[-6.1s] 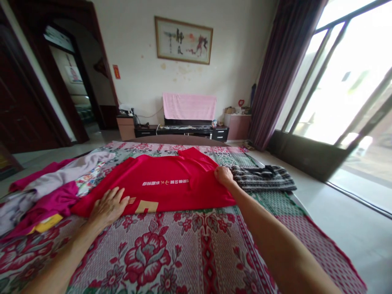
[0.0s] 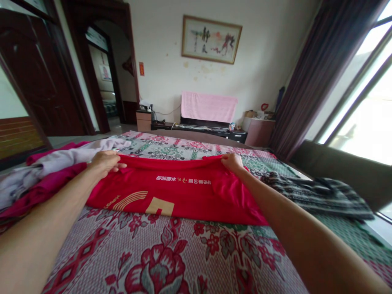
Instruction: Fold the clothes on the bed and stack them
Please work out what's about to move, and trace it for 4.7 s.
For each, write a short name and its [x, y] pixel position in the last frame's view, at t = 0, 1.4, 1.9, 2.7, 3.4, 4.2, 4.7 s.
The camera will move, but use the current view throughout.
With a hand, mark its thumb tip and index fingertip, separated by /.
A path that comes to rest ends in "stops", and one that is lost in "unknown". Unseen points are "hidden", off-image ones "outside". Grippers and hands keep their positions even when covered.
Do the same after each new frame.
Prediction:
right hand: [224, 161]/[220, 161] [230, 176]/[229, 177] [225, 168]/[218, 169] [240, 166]/[233, 162] [230, 154]/[227, 155] [256, 228]/[241, 212] [256, 212]/[243, 210]

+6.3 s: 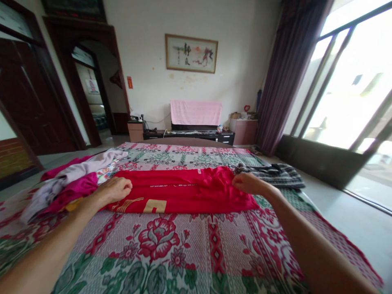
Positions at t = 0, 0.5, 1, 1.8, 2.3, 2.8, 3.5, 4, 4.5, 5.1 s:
left hand: [130, 189]/[132, 192] [141, 177]/[147, 175] [122, 183]/[122, 183] [118, 169]/[121, 168] [133, 159]/[133, 157] [132, 159]/[133, 156] [119, 172]/[121, 171] [115, 180]/[119, 179] [120, 179]/[115, 184] [172, 174]/[175, 176]
right hand: [236, 185]/[236, 191] [201, 178]/[197, 180] [196, 181]/[194, 183] [200, 170]/[196, 171] [202, 157]/[199, 157] [200, 159]/[197, 158] [200, 169]/[197, 170] [203, 175]/[197, 176] [204, 171]/[205, 176] [219, 172]/[217, 173]

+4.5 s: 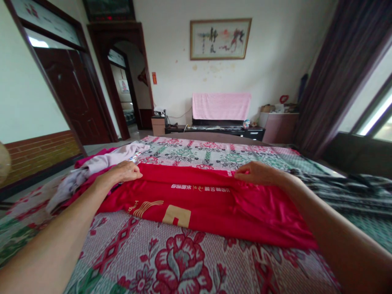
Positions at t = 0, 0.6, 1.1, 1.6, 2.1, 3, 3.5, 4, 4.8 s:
left hand: [139, 175]/[134, 179] [197, 176]/[200, 177] [237, 180]/[239, 181] [221, 168]/[224, 166] unknown
right hand: [238, 176]/[240, 182] [258, 179]/[255, 179] [263, 173]/[256, 174] [267, 164]/[258, 163] [263, 195]/[255, 196] [283, 181]/[285, 189] [269, 175]/[268, 174] [270, 166]/[266, 163] [251, 175]/[248, 174]

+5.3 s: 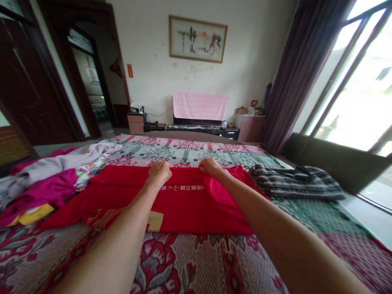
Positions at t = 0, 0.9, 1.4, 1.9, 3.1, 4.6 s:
left hand: [167, 171]/[169, 167] [184, 175]/[177, 171] [170, 187]/[167, 181] [168, 198]/[168, 191] [117, 196]/[114, 199] [124, 195]/[125, 188]
right hand: [203, 167]/[200, 167] [223, 178]/[221, 172] [223, 189]/[217, 182] [206, 207]/[203, 194] [208, 197]/[205, 203] [210, 201]/[202, 198]

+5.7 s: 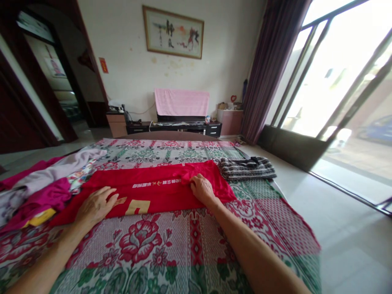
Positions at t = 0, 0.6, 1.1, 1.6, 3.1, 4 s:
left hand: [116, 196]/[115, 190] [116, 196]/[115, 190] [116, 196]/[115, 190] [116, 195]/[116, 190] [76, 199]/[74, 201] [102, 184]/[111, 178]
right hand: [192, 184]/[190, 185] [218, 179]/[214, 181] [217, 175]/[216, 178] [200, 179]/[198, 179] [124, 187]/[116, 186] unknown

